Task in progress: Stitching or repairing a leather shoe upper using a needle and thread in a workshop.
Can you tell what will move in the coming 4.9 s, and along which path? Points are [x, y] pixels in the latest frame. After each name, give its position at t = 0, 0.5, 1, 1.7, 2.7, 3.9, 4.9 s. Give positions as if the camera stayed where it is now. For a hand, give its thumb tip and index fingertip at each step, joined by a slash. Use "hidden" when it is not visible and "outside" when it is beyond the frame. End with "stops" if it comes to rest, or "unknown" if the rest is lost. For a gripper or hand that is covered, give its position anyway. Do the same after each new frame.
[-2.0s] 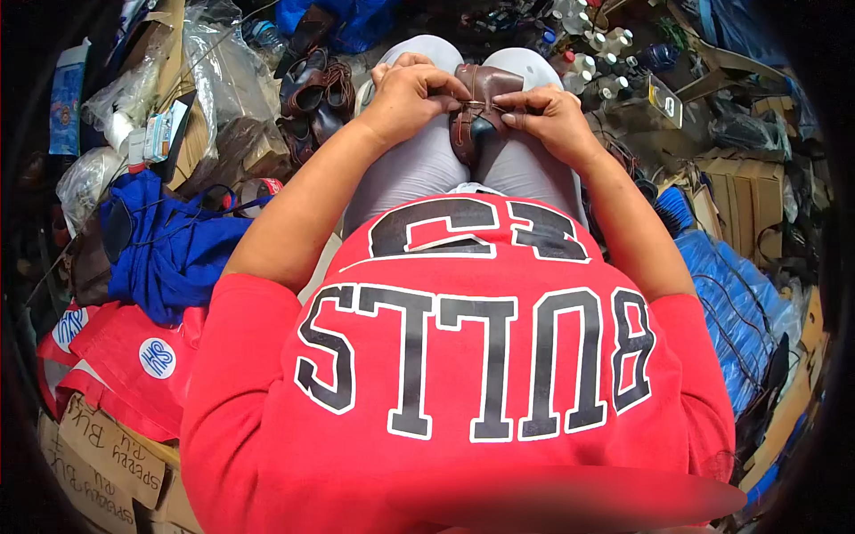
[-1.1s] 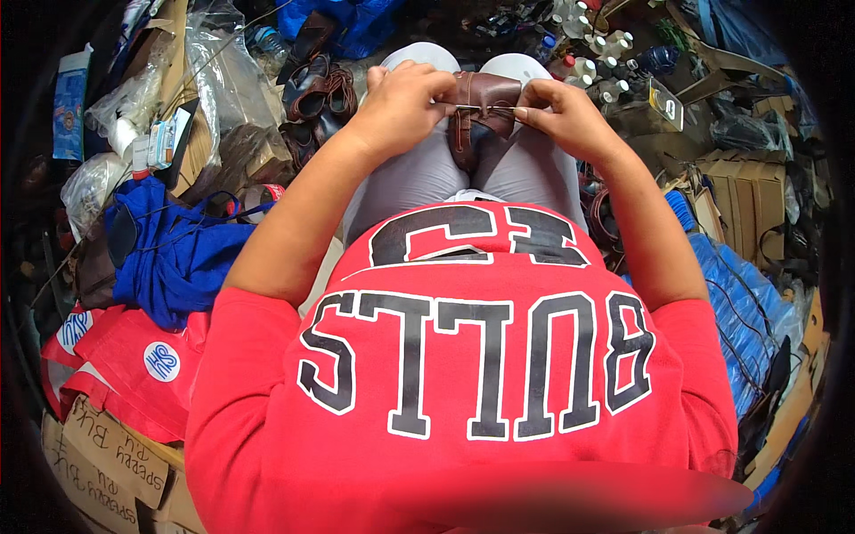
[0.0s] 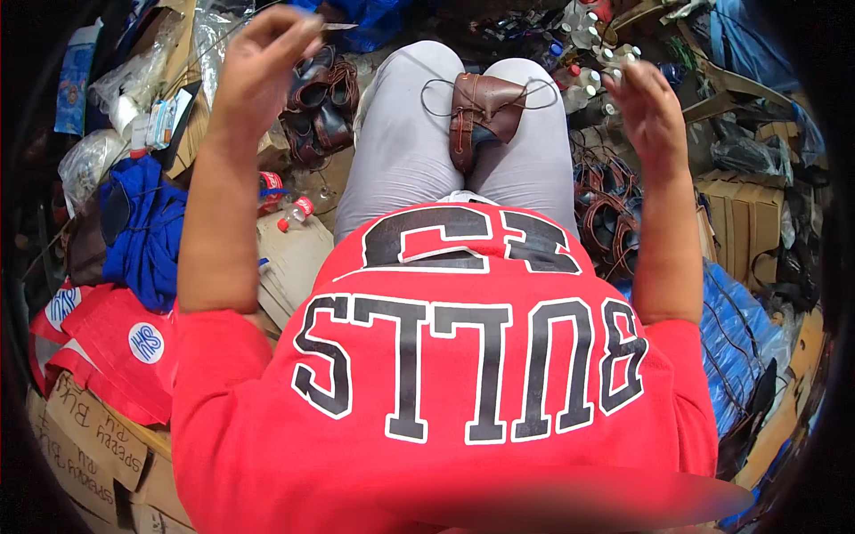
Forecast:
brown leather shoe upper: [482, 115] [482, 115] [482, 115] [494, 123] [500, 124] [494, 123] [491, 123]
metal sewing needle: [338, 27] [341, 95] hidden hidden hidden hidden [485, 127]
metal sewing needle: hidden hidden hidden hidden [524, 125] [490, 126] hidden
dark stitching thread: [452, 107] [433, 102] [445, 103] hidden hidden [435, 122] [375, 97]
left hand: [307, 27]/[315, 30] [329, 98]/[309, 95] [430, 84]/[435, 44] [482, 110]/[504, 64] [489, 117]/[501, 81] [404, 95]/[417, 88] [461, 125]/[478, 124]
right hand: [640, 67]/[626, 64] [599, 142]/[615, 150] [576, 101]/[574, 85] [517, 118]/[522, 85] [535, 133]/[531, 122] [532, 143]/[517, 128] [525, 138]/[506, 125]

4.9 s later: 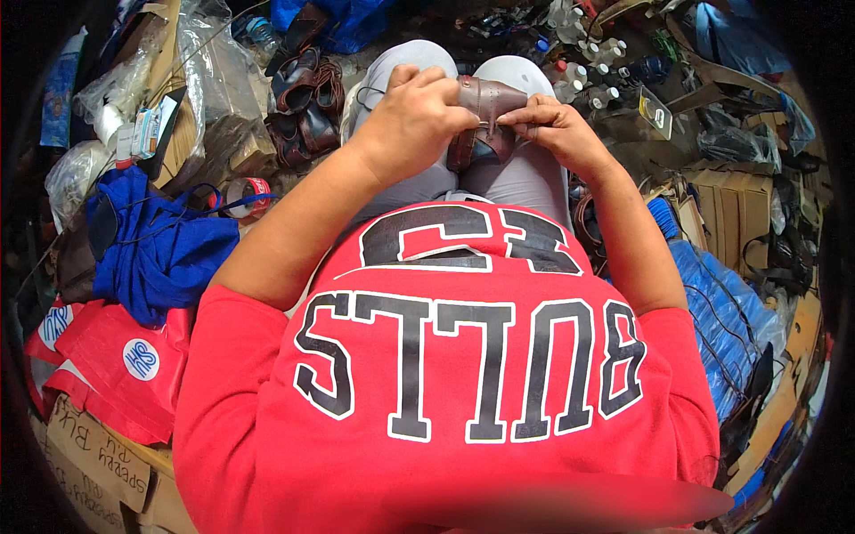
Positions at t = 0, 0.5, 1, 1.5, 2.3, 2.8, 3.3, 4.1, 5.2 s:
metal sewing needle: [480, 124] [474, 121] [481, 119] [470, 120] [507, 112] hidden hidden hidden [511, 117]
dark stitching thread: [366, 96] [363, 94] [364, 95] [361, 102] [482, 112] [386, 88] [444, 113] [431, 103] [416, 105]
left hand: [455, 123]/[473, 121] [441, 124]/[463, 116] [455, 112]/[476, 111] [449, 125]/[457, 111] [442, 113]/[438, 107] [448, 116]/[466, 112] [293, 48]/[299, 49] [331, 72]/[328, 45] [475, 106]/[479, 72]
right hand: [519, 134]/[500, 122] [516, 136]/[496, 122] [512, 136]/[497, 120] [500, 137]/[492, 117] [519, 121]/[525, 121] [512, 126]/[502, 123] [623, 68]/[608, 69] [619, 148]/[613, 134] [529, 123]/[525, 114]

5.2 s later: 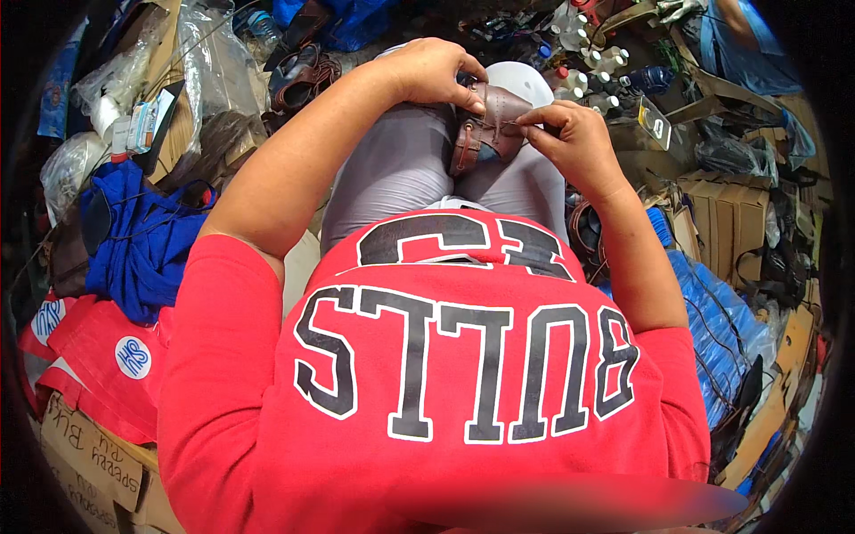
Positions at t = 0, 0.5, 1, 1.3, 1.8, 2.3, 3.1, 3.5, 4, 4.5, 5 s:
metal sewing needle: [510, 124] [501, 127] [483, 126] [474, 122] [476, 121] [477, 119] [467, 111] [463, 112] [447, 87] [415, 44] hidden
metal sewing needle: hidden hidden hidden [464, 120] [470, 125] [472, 123] [491, 110] [502, 114] hidden hidden hidden
dark stitching thread: [414, 108] [425, 113] [384, 66] [359, 85] [362, 87] [363, 82] [378, 77] [483, 113] [424, 79] [465, 94] [416, 101]
left hand: [474, 111]/[479, 77] [476, 116]/[486, 80] [445, 99]/[471, 82] [439, 114]/[457, 106] [451, 118]/[464, 114] [441, 118]/[461, 113] [461, 119]/[460, 106] [441, 115]/[441, 108] [413, 116]/[428, 114] outside [265, 104]/[256, 96]
right hand: [528, 131]/[524, 122] [519, 135]/[512, 125] [516, 147]/[503, 132] [534, 139]/[501, 121] [529, 135]/[497, 120] [518, 137]/[494, 121] [488, 115]/[487, 108] [514, 118]/[519, 119] [527, 129]/[511, 124] [596, 33]/[565, 39] [619, 169]/[626, 175]

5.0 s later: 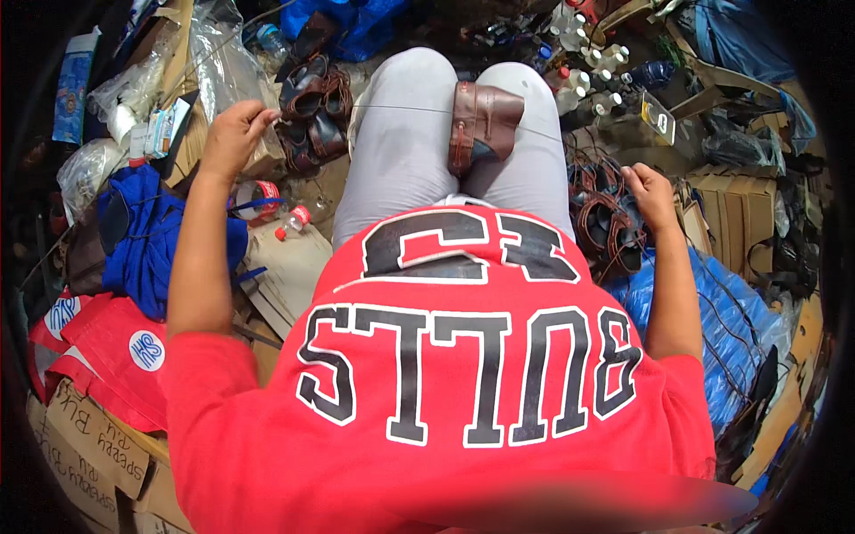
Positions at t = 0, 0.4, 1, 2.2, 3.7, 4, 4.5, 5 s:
brown leather shoe upper: [482, 124] [485, 133] [495, 138] [491, 141] [482, 141] stops
metal sewing needle: hidden hidden hidden [506, 135] [484, 139] [486, 136] stops
dark stitching thread: [421, 109] hidden hidden [430, 124] [356, 113] [368, 116] stops
left hand: [279, 115]/[270, 108] [463, 115]/[488, 82] [487, 128]/[497, 95] [481, 131]/[501, 99] [433, 135]/[441, 129] [449, 139]/[465, 131] [455, 141]/[473, 135] [442, 143]/[465, 137]
right hand: [623, 168]/[631, 174] [518, 110]/[496, 89] [523, 127]/[520, 106] [529, 140]/[515, 132] [521, 154]/[500, 137] [528, 143]/[504, 136] [528, 142]/[502, 135] [515, 148]/[499, 136]

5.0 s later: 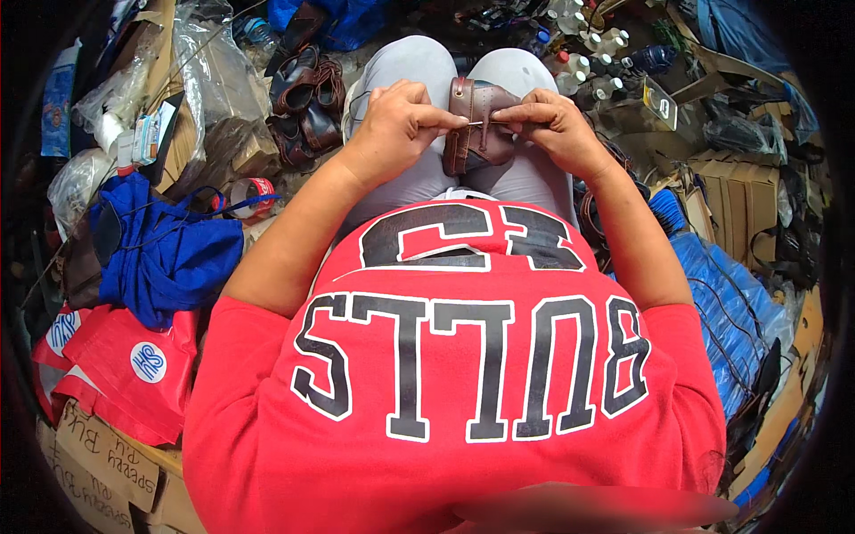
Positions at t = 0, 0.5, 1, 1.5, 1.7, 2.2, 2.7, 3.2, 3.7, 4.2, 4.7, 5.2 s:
metal sewing needle: [474, 124] [470, 122] [493, 109] [499, 114] [527, 104] [595, 83] [552, 103] [509, 125] [499, 117] [483, 116] stops
metal sewing needle: [490, 121] [488, 119] [469, 113] [463, 120] hidden hidden hidden hidden hidden hidden [468, 118] [474, 119]
dark stitching thread: [355, 107] [357, 111] [363, 108] [480, 118] [374, 96] [438, 102] [425, 107] [411, 116] [416, 111] [425, 113] [348, 101] [350, 106]
left hand: [439, 128]/[463, 121] [446, 127]/[462, 116] [464, 121]/[463, 108] [443, 124]/[446, 113] [452, 124]/[463, 116] [307, 96]/[308, 95] [183, 105]/[180, 111] [457, 104]/[473, 72] [462, 108]/[475, 71] [471, 110]/[484, 75] [443, 111]/[456, 102] [448, 114]/[462, 109]
right hand: [515, 132]/[498, 120] [506, 129]/[491, 110] [489, 118]/[488, 110] [511, 117]/[512, 114] [504, 117]/[502, 114] [612, 85]/[605, 87] [689, 122]/[685, 123] [531, 135]/[526, 124] [518, 125]/[512, 114] [506, 123]/[502, 115] [534, 131]/[505, 118] [529, 125]/[501, 113]

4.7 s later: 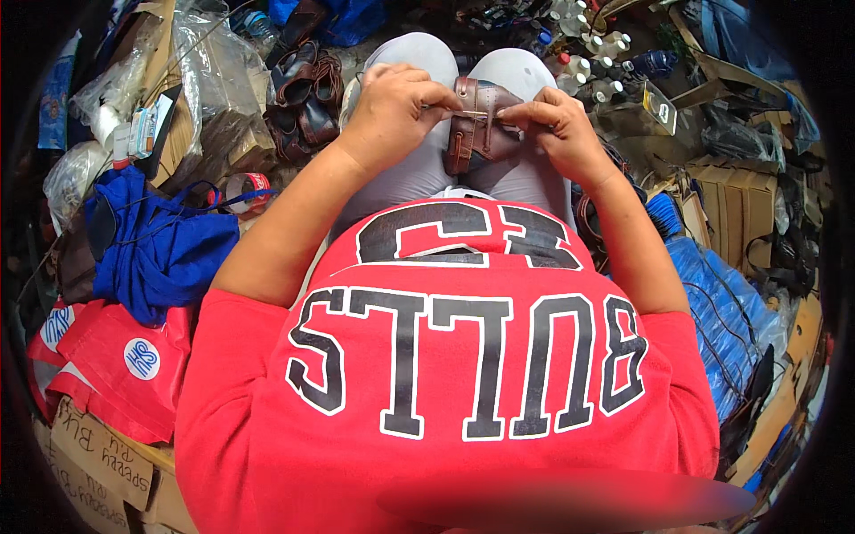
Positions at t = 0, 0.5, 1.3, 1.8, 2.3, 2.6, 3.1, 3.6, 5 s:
metal sewing needle: [468, 117] [474, 119] [485, 115] hidden hidden hidden hidden hidden [501, 125]
dark stitching thread: [347, 97] [349, 103] [370, 79] [377, 77] [384, 83] [516, 131] [519, 123] [417, 110] [426, 118]
left hand: [442, 110]/[457, 101] [448, 113]/[463, 109] [458, 119]/[470, 109] [464, 111]/[458, 106] [454, 117]/[469, 109] [401, 120]/[419, 116] [381, 15]/[407, 19] [368, 53]/[375, 25] [483, 119]/[496, 87]
right hand: [533, 132]/[505, 119] [528, 126]/[501, 113] [512, 125]/[496, 109] [498, 115]/[501, 111] [510, 118]/[500, 112] [545, 121]/[537, 118] [612, 44]/[590, 50] [578, 99]/[565, 80] [522, 131]/[517, 119]

